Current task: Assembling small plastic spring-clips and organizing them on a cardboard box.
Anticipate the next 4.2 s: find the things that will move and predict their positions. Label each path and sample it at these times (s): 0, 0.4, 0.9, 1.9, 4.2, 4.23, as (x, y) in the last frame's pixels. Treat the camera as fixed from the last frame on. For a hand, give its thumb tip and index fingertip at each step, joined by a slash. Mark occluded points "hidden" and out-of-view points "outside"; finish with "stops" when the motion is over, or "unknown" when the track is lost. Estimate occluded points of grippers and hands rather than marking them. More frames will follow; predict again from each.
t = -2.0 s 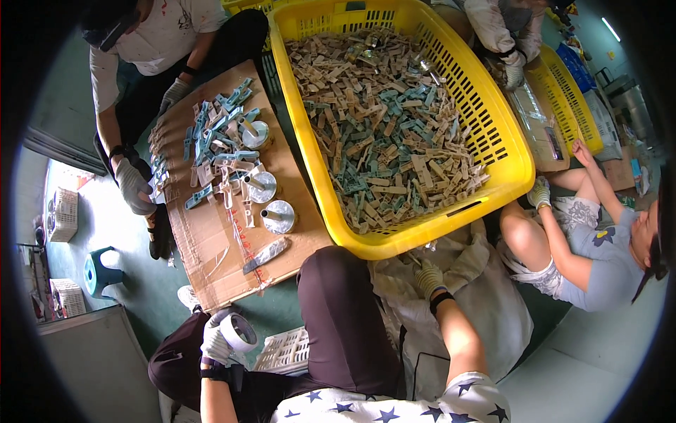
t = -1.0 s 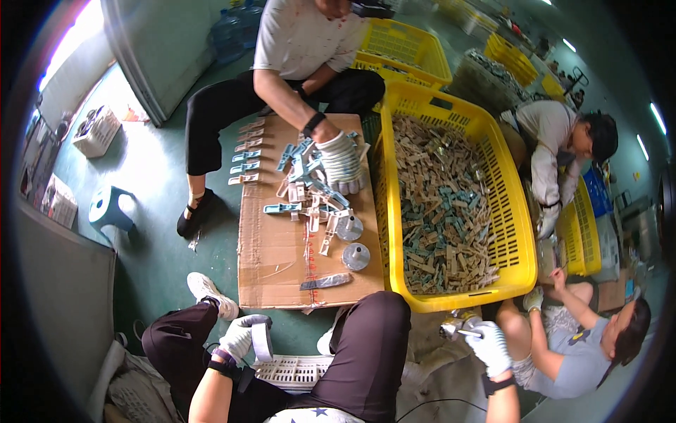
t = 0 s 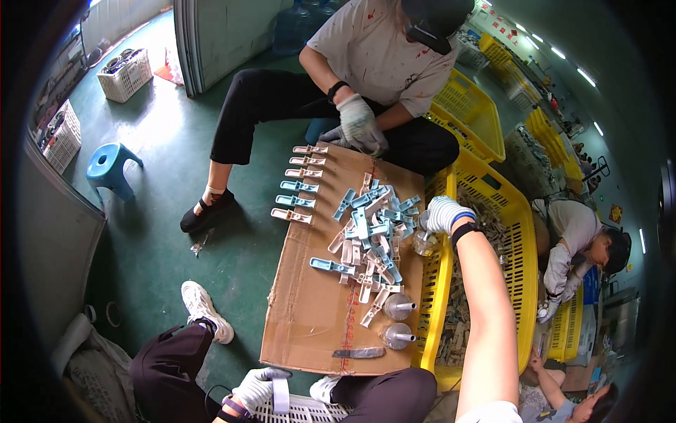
roll of white tape: (280, 394) (280, 395) (277, 390) (255, 387) (262, 395) (261, 395)
pair of metal spindle parts: (426, 233) (419, 218) stops
left hand: (286, 386)/(289, 379) (286, 385)/(289, 378) (284, 381)/(286, 375) (262, 367)/(264, 364) (261, 377)/(266, 371) (260, 377)/(265, 372)
right hand: (428, 218)/(436, 215) (422, 211)/(430, 201) (436, 238)/(437, 211) (365, 414)/(364, 412) outside outside

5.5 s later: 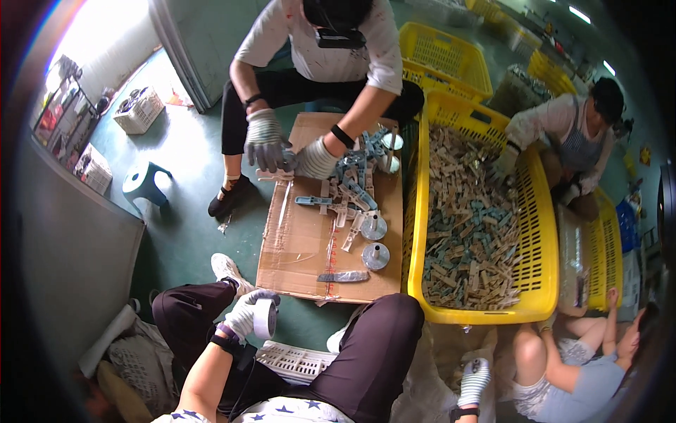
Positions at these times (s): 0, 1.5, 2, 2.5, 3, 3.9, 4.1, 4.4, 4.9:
roll of white tape: (265, 318) (280, 325) (280, 324) (281, 322) (285, 320) (290, 329) (285, 333) (273, 325) (259, 287)
utility knife: (343, 276) (343, 276) (343, 276) (344, 267) (295, 285) (287, 283) (275, 291) (326, 250) (343, 251)
pair of metal spindle parts: (465, 372) (394, 188) stops
left hand: (272, 306)/(275, 298) (289, 317)/(292, 309) (288, 313)/(292, 307) (288, 310)/(291, 305) (290, 310)/(294, 304) (289, 321)/(298, 317) (289, 323)/(294, 318) (279, 315)/(282, 303) (254, 261)/(265, 250)
right hand: (472, 365)/(474, 364) (407, 175)/(414, 164) (365, 225)/(366, 221) (348, 269)/(351, 267) (297, 294)/(300, 288) (286, 301)/(282, 276) (272, 314)/(271, 287) (323, 269)/(322, 248) (254, 298)/(248, 288)

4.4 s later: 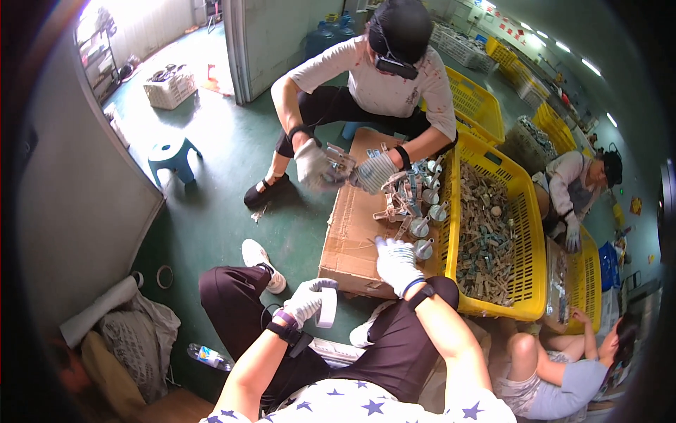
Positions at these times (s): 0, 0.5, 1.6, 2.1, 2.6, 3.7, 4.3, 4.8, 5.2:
roll of white tape: (326, 307) (345, 261) (374, 224) (382, 218) (326, 260) (313, 303) (308, 297) (306, 288) (299, 288)
utility knife: (379, 244) (394, 246) stops
large white woven sack: (465, 354) (465, 354) (465, 354) (465, 354) (465, 354) (465, 354) (465, 354) (428, 403) (429, 400)
left hand: (335, 297)/(338, 286) (342, 239)/(348, 232) (368, 142)/(357, 139) (358, 159)/(352, 148) (360, 162)/(330, 155) (318, 295)/(329, 291) (313, 283)/(320, 281) (314, 271)/(315, 274) (303, 265)/(303, 265)
right hand: (383, 257)/(382, 240) (349, 268)/(336, 261) (373, 241)/(368, 219) (379, 231)/(379, 211) (330, 271)/(322, 263) (312, 304)/(308, 300) (476, 378)/(489, 372) outside outside

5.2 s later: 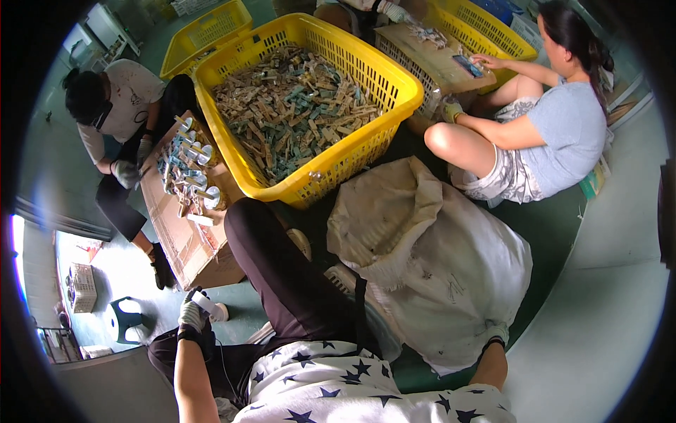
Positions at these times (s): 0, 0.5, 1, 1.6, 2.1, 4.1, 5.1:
roll of white tape: (210, 308) (212, 301) (211, 303) (207, 307) (208, 304) (211, 292) (216, 309)
large white woven sack: (433, 259) (436, 265) (423, 254) (418, 250) (408, 246) (451, 292) (407, 262)
left hand: (192, 294)/(195, 293) (192, 295)/(202, 287) (191, 294)/(201, 289) (197, 291)/(201, 287) (200, 296)/(204, 293) (218, 294)/(219, 294) (197, 293)/(201, 289)
right hand: (485, 321)/(495, 324) (509, 315)/(505, 315) (523, 291)/(518, 300) (509, 313)/(510, 316) (476, 299)/(477, 302) (606, 308)/(595, 293) (383, 233)/(388, 219)

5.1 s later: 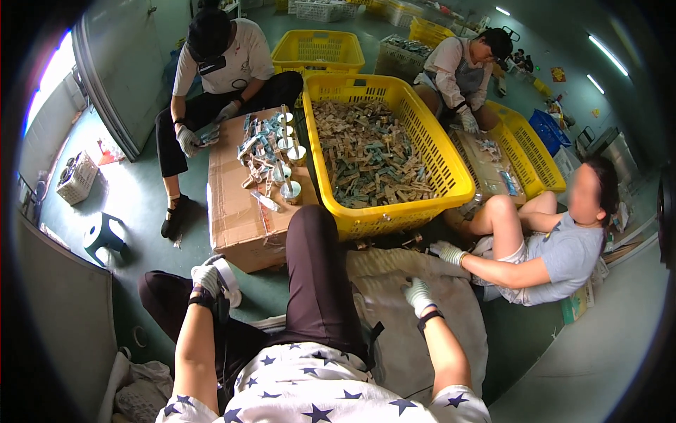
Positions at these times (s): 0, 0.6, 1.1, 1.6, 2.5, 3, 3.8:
roll of white tape: (226, 282) (222, 289) (232, 280) (236, 283) (247, 276) stops
large white woven sack: (417, 317) (419, 317) (438, 323) (412, 283) stops
left hand: (217, 259)/(223, 257) (214, 273)/(217, 271) (228, 269)/(228, 263) (236, 273)/(237, 264) (243, 267)/(247, 260) (240, 272)/(242, 273) (239, 269)/(242, 263)
right hand: (406, 288)/(413, 280) (368, 294)/(374, 284) (366, 306)/(366, 303) (345, 218)/(353, 199) (275, 217)/(281, 211) (270, 232)/(271, 226) (270, 231)/(271, 223)

